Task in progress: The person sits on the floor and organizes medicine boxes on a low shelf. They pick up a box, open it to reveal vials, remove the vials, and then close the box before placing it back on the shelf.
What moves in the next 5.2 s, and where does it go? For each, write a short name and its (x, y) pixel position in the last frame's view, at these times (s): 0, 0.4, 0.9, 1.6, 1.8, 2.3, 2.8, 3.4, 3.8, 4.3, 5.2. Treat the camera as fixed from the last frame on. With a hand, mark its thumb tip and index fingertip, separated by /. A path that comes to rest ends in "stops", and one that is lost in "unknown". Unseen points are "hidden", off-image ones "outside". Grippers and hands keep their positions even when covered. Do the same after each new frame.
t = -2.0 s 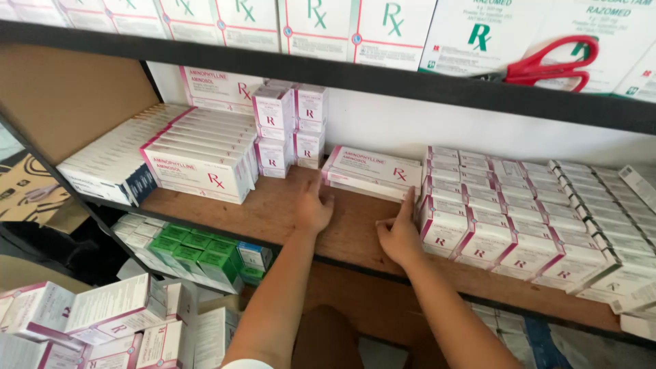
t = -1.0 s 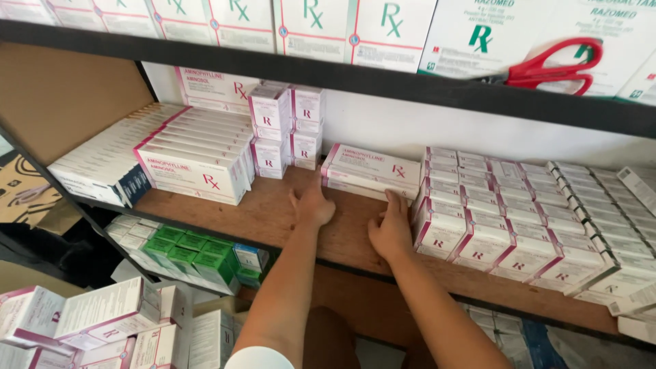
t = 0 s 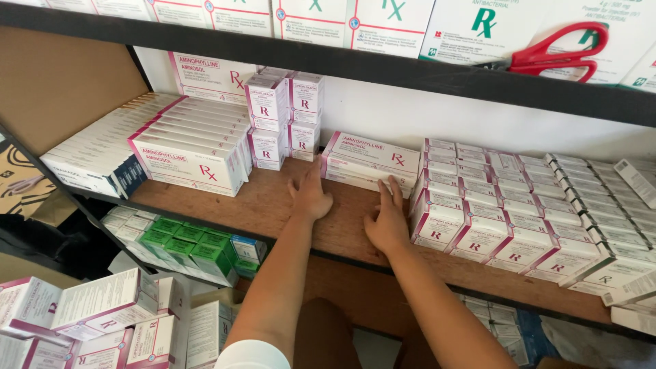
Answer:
right hand: (367, 217)/(381, 180) (369, 217)/(385, 181) (363, 217)/(379, 191) (363, 217)/(378, 191) (363, 217)/(375, 194) (363, 217)/(374, 194) (364, 218)/(374, 194) (366, 210)/(393, 181) (366, 207)/(405, 178) (368, 205)/(405, 172) (387, 195)/(394, 162)

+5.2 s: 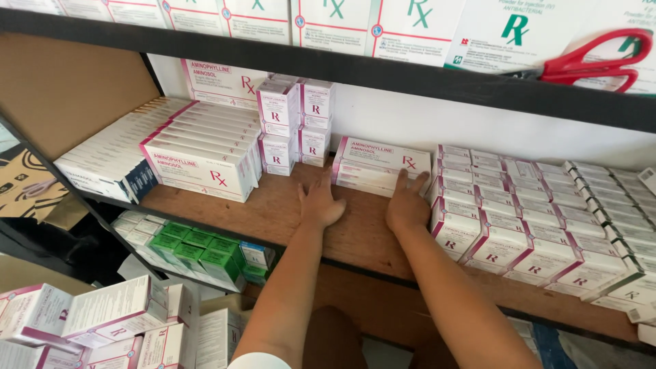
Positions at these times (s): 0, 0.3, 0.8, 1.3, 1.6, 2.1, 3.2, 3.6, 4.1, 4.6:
stack of pink and white Aminophylline boxes: (382, 166) (383, 167) (380, 169) (378, 171) (378, 171) (378, 185) (403, 186) stops
left hand: (342, 203)/(327, 168) (340, 200)/(327, 167) (337, 197)/(325, 166) (333, 197)/(323, 168) (332, 198)/(322, 166) (339, 202)/(339, 173) (375, 229)/(374, 198) (373, 228)/(376, 200) (379, 229)/(375, 197) (380, 230)/(375, 187)
right hand: (400, 203)/(407, 169) (400, 207)/(406, 174) (398, 201)/(402, 176) (396, 200)/(399, 177) (393, 201)/(397, 178) (368, 233)/(375, 209) (393, 221)/(396, 194) (390, 225)/(397, 189) (389, 221)/(393, 195) (390, 221)/(396, 195)

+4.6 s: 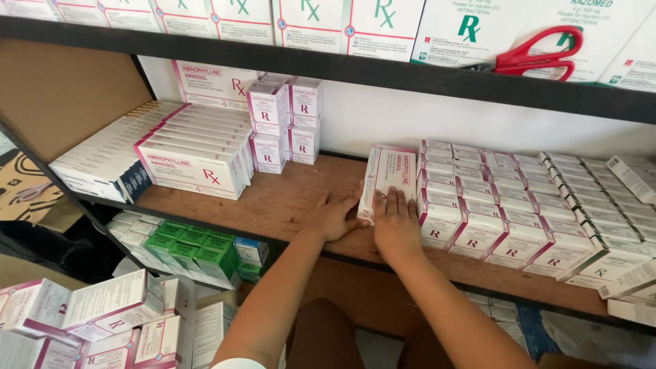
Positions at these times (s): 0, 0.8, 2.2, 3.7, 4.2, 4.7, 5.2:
pink and white Aminophylline box: (188, 170) (188, 170) (172, 172) (325, 230) (326, 233) (323, 227) (332, 242)
left hand: (368, 225)/(362, 184) (259, 186)/(252, 163) (246, 214)/(211, 185) (273, 198)/(278, 206) (268, 200)/(274, 208) (282, 209)/(276, 211) (307, 250)/(290, 223)
right hand: (376, 216)/(381, 191) (344, 227)/(345, 195) (218, 191)/(218, 158) (373, 248)/(370, 233) (372, 250)/(367, 236) (373, 242)/(366, 240) (379, 251)/(380, 240)

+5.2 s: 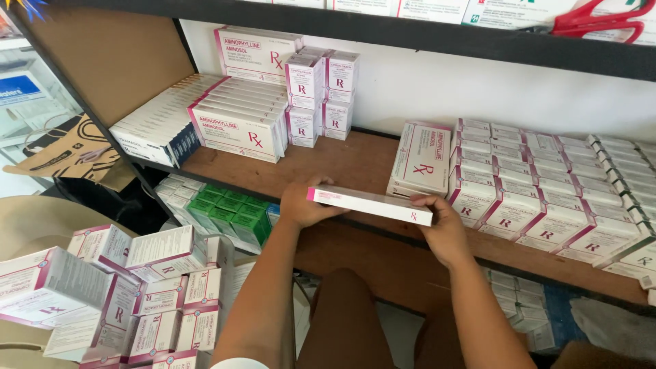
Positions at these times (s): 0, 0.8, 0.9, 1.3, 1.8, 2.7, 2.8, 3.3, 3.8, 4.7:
pink and white Aminophylline box: (369, 204) (367, 188) (369, 189) (373, 191) (372, 183) (368, 188) (367, 188) (361, 189) (366, 191) (367, 189)
left hand: (345, 210)/(329, 186) (325, 178)/(316, 173) (320, 176)/(310, 163) (337, 218)/(317, 159) (343, 208)/(317, 154) (331, 195)/(321, 168) (330, 193)/(321, 168) (329, 192)/(308, 173) (331, 192)/(311, 180) (337, 202)/(313, 159)
right hand: (413, 216)/(415, 205) (412, 208)/(421, 181) (415, 206)/(429, 174) (425, 201)/(432, 175) (436, 201)/(432, 174) (418, 209)/(431, 173) (419, 208)/(432, 174) (414, 208)/(422, 196) (410, 210)/(416, 201) (412, 203)/(430, 184)

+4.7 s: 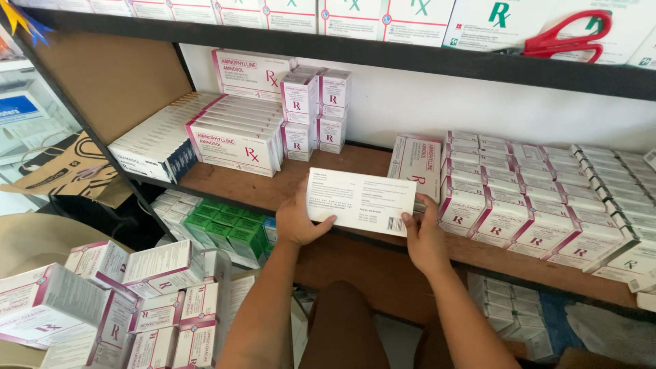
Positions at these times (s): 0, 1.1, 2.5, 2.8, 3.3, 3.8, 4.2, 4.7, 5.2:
pink and white Aminophylline box: (361, 202) (362, 197) (363, 205) (353, 203) (346, 201) (344, 201) (343, 201) (345, 202) (334, 200)
left hand: (332, 214)/(308, 173) (335, 196)/(311, 167) (376, 203)/(337, 161) (403, 218)/(386, 175) (404, 207)/(384, 192) (393, 198)/(381, 193) (390, 198)/(379, 194) (402, 213)/(380, 192) (386, 213)/(369, 189)
right hand: (405, 215)/(421, 196) (408, 219)/(416, 202) (402, 231)/(398, 205) (392, 227)/(392, 213) (387, 232)/(391, 223) (385, 229)/(391, 220) (387, 230)/(390, 221) (397, 228)/(393, 222) (388, 224)/(392, 219)

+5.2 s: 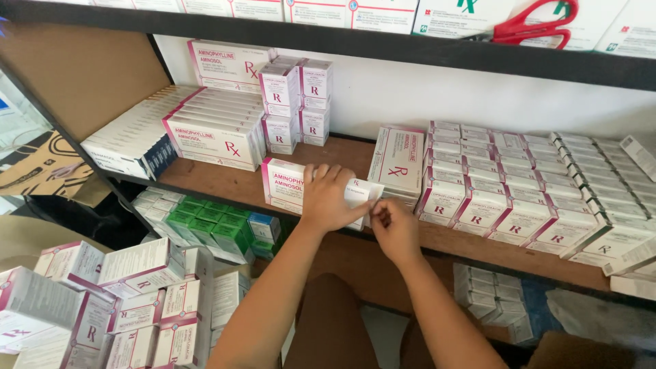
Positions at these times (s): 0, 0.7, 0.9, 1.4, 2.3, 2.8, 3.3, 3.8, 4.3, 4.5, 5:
pink and white Aminophylline box: (318, 193) (286, 190) (283, 188) (278, 188) (280, 189) (278, 186) (276, 190) (274, 187) (275, 187) (275, 187) (278, 182)
clear plastic tray of glass vials: hidden hidden hidden hidden hidden (336, 198) (348, 203) (362, 206) (392, 214) (414, 214) (412, 214)
left hand: (371, 203)/(352, 179) (342, 183)/(345, 168) (338, 179)/(345, 175) (335, 171)/(334, 169) (332, 172)/(334, 171) (331, 176)/(333, 175) (332, 177)/(334, 177) (330, 171)/(330, 170) (330, 172)/(330, 170) (332, 173)/(331, 170) (347, 191)/(342, 164)
right hand: (373, 214)/(377, 209) (349, 210)/(346, 193) (344, 216)/(338, 193) (343, 222)/(337, 217) (332, 204)/(333, 201) (347, 206)/(347, 201) (364, 215)/(368, 197) (394, 218)/(398, 207) (443, 234)/(446, 224) (464, 237)/(464, 227) (463, 236)/(463, 223)

